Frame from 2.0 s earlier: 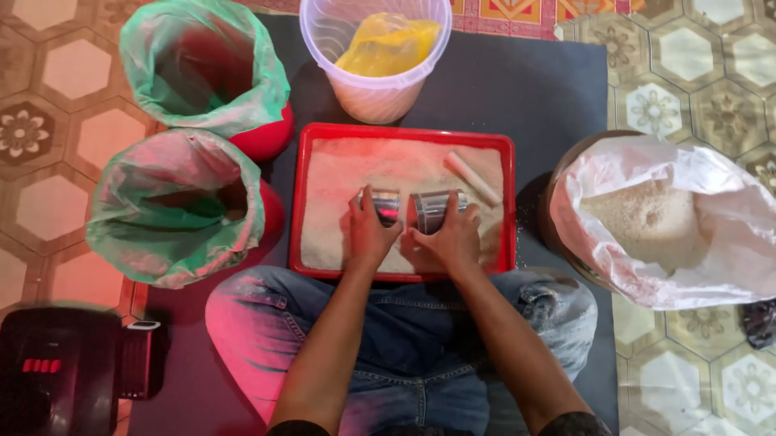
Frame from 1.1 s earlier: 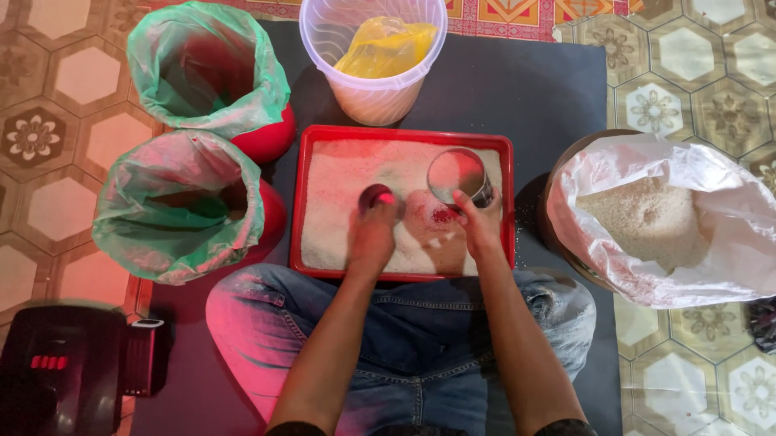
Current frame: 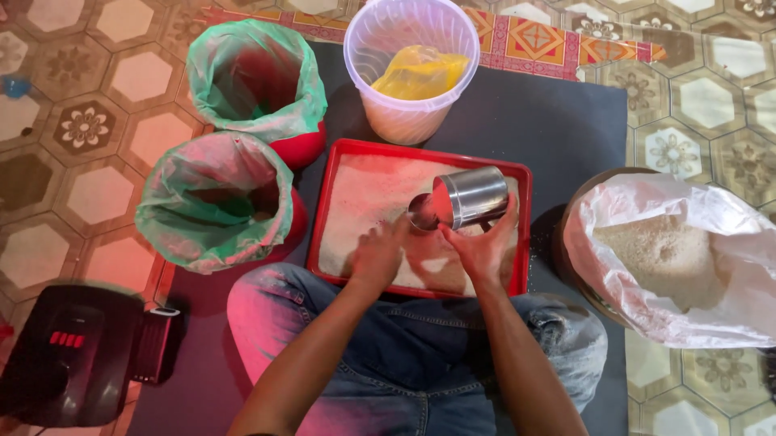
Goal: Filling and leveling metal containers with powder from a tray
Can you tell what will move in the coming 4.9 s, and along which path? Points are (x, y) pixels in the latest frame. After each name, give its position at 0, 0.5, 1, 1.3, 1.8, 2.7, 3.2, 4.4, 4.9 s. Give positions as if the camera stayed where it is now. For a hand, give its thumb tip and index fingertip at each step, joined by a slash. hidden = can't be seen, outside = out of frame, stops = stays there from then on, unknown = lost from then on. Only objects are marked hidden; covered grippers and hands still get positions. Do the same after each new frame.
large steel mug with handle: (472, 196) (472, 195) (470, 196) (468, 196) (468, 197) (464, 194) (460, 189) (488, 255) (447, 246)
left hand: (399, 250)/(403, 216) (398, 251)/(413, 216) (379, 246)/(354, 227) (377, 258)/(334, 235) (381, 253)/(341, 237) (415, 264)/(419, 242) (420, 265)/(417, 239) (398, 270)/(366, 249) (401, 253)/(388, 245)
right hand: (438, 227)/(512, 195) (437, 228)/(511, 192) (435, 228)/(509, 194) (434, 228)/(505, 194) (438, 229)/(507, 196) (434, 224)/(502, 194) (433, 219)/(497, 188) (462, 258)/(511, 241) (419, 255)/(471, 234)

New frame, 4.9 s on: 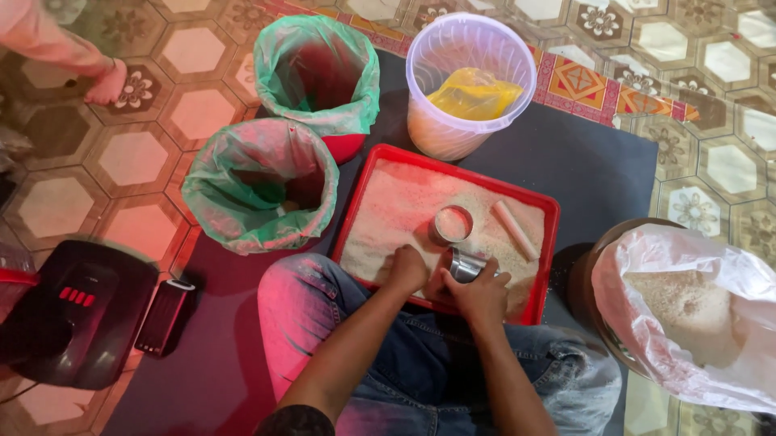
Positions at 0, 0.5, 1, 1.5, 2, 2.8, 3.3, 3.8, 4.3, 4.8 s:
large steel mug with handle: (469, 269) (473, 267) (504, 245) (501, 215) (510, 208) (511, 208) (510, 205) (539, 242) (557, 234) (573, 237)
left hand: (422, 269)/(409, 260) (446, 268)/(458, 251) (437, 262)/(444, 241) (413, 276)/(414, 261) (411, 273)/(412, 262) (413, 270)/(414, 262) (415, 273)/(409, 266) (411, 276)/(405, 266) (465, 288)/(464, 274) (500, 263)/(523, 242)
right hand: (440, 273)/(493, 261) (457, 269)/(501, 263) (503, 246)/(536, 248) (472, 242)/(542, 212) (476, 240)/(550, 203) (477, 242)/(553, 200) (478, 239)/(550, 202) (508, 263)/(584, 247) (570, 244)/(581, 251) (585, 250)/(572, 255)

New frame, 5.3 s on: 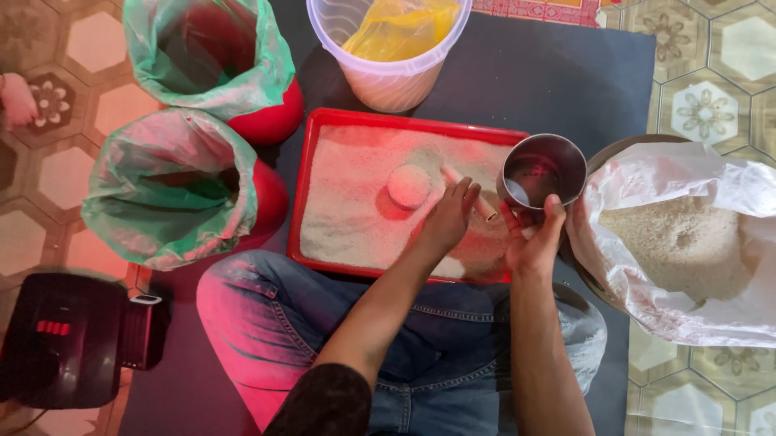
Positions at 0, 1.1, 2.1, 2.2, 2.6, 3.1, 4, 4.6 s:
large steel mug with handle: (542, 173) (514, 171) (511, 168) (510, 170) (496, 173) (494, 175) (495, 169) (495, 168)
white leveling tube: (468, 193) (360, 190) (377, 183) (376, 184) (371, 192) (372, 192) (387, 202) (401, 212)
left hand: (477, 193)/(471, 182) (373, 210)/(358, 183) (379, 219)/(369, 182) (379, 222)/(367, 182) (379, 228)/(367, 192) (381, 227)/(369, 193) (386, 235)/(385, 198) (385, 236)/(392, 208)
right hand: (559, 191)/(545, 192) (529, 185)/(532, 174) (525, 185)/(528, 187) (524, 181)/(523, 189) (511, 191)/(503, 177) (509, 193)/(504, 177) (511, 189)/(505, 174) (511, 186)/(504, 173)

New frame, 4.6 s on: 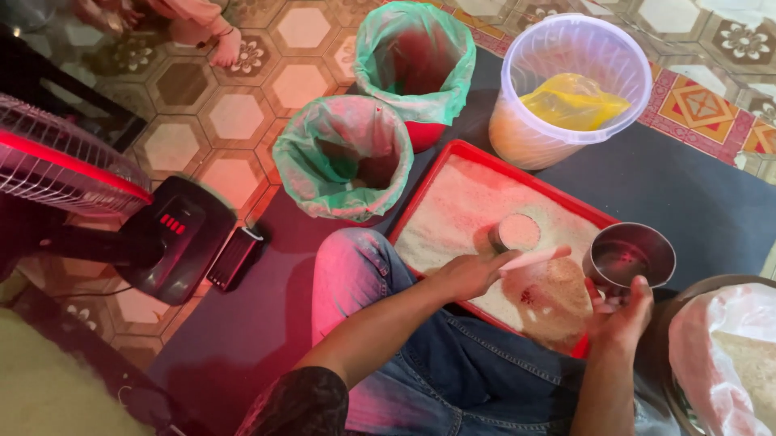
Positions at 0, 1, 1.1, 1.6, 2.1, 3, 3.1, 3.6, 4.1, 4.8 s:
small steel cup: (515, 235) (515, 235) (515, 235) (515, 235) (515, 235) (517, 226) (512, 213) (391, 129) (370, 142) (369, 142)
white leveling tube: (533, 258) (508, 220) (507, 219) (524, 235) (506, 298) (497, 290) stops
left hand: (500, 274)/(514, 253) (486, 247)/(489, 219) (484, 248)/(485, 223) (503, 257)/(503, 232) (489, 294)/(489, 275) (531, 245)/(507, 197) (531, 230)/(498, 183) (412, 137)/(366, 104) (363, 133)/(330, 121) (352, 131)/(334, 127)
right hand: (643, 280)/(632, 267) (642, 282)/(636, 269) (645, 282)/(641, 270) (653, 280)/(652, 281) (652, 277)/(650, 279) (651, 281)/(639, 265) (651, 280)/(641, 265) (649, 279)/(640, 264) (645, 275)/(634, 266) (643, 275)/(633, 261)

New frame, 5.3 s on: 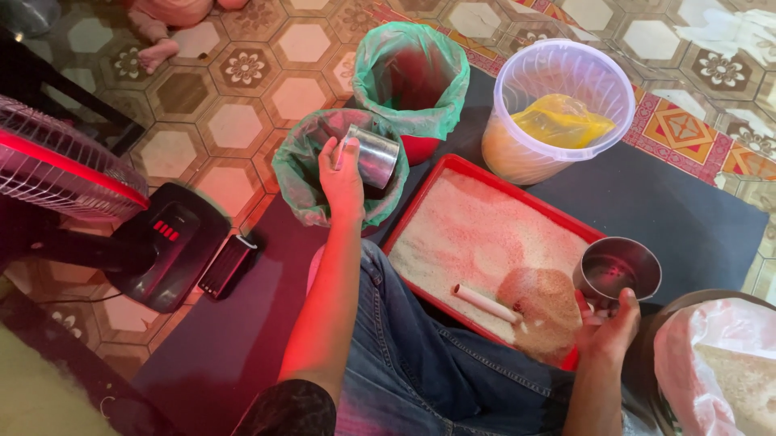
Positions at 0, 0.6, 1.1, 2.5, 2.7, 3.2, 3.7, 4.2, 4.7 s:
small steel cup: (369, 156) (371, 155) (373, 155) (376, 156) (376, 157) (383, 160) (486, 227) (476, 255) (485, 256)
large steel mug with handle: (617, 272) (618, 273) (619, 271) (625, 273) (626, 274) (625, 275) (615, 280) (604, 290) (569, 279)
left hand: (350, 145)/(336, 139) (352, 143)/(337, 138) (353, 144)/(345, 135) (357, 145)/(349, 136) (356, 144)/(356, 138) (368, 147)/(355, 137) (484, 208)/(464, 198) (483, 243)/(462, 231) (493, 279)/(481, 233)
right hand: (629, 293)/(621, 280) (630, 293)/(624, 282) (631, 294)/(625, 283) (635, 297)/(629, 285) (636, 298)/(630, 286) (633, 293)/(635, 294) (607, 280)/(655, 302) (565, 292)/(646, 298) (528, 294)/(606, 283)

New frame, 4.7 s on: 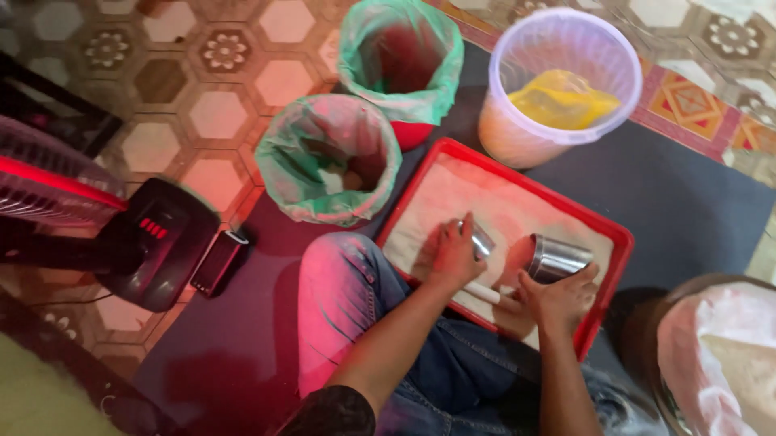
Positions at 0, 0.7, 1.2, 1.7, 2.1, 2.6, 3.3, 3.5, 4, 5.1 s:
small steel cup: (474, 240) (501, 221) (487, 204) (521, 221) (499, 241) (520, 246) stops
large steel mug with handle: (559, 260) (573, 251) (602, 237) (553, 241) (583, 259) (597, 258) (602, 249) (605, 254) (593, 250) (600, 249)
left hand: (483, 262)/(469, 216) (501, 234)/(486, 205) (494, 226)/(475, 179) (532, 246)/(504, 197) (502, 272)/(491, 235) (516, 267)/(522, 265) (471, 299)/(481, 274) (481, 292)/(487, 270) (467, 283)/(473, 281) (466, 292)/(469, 282)
right hand: (518, 277)/(596, 263) (559, 253)/(612, 266) (561, 241)/(640, 234) (526, 245)/(586, 238) (585, 264)/(598, 273) (571, 268)/(640, 283) (559, 264)/(649, 262) (554, 267)/(645, 262) (548, 267)/(643, 258) (548, 265)/(650, 264)

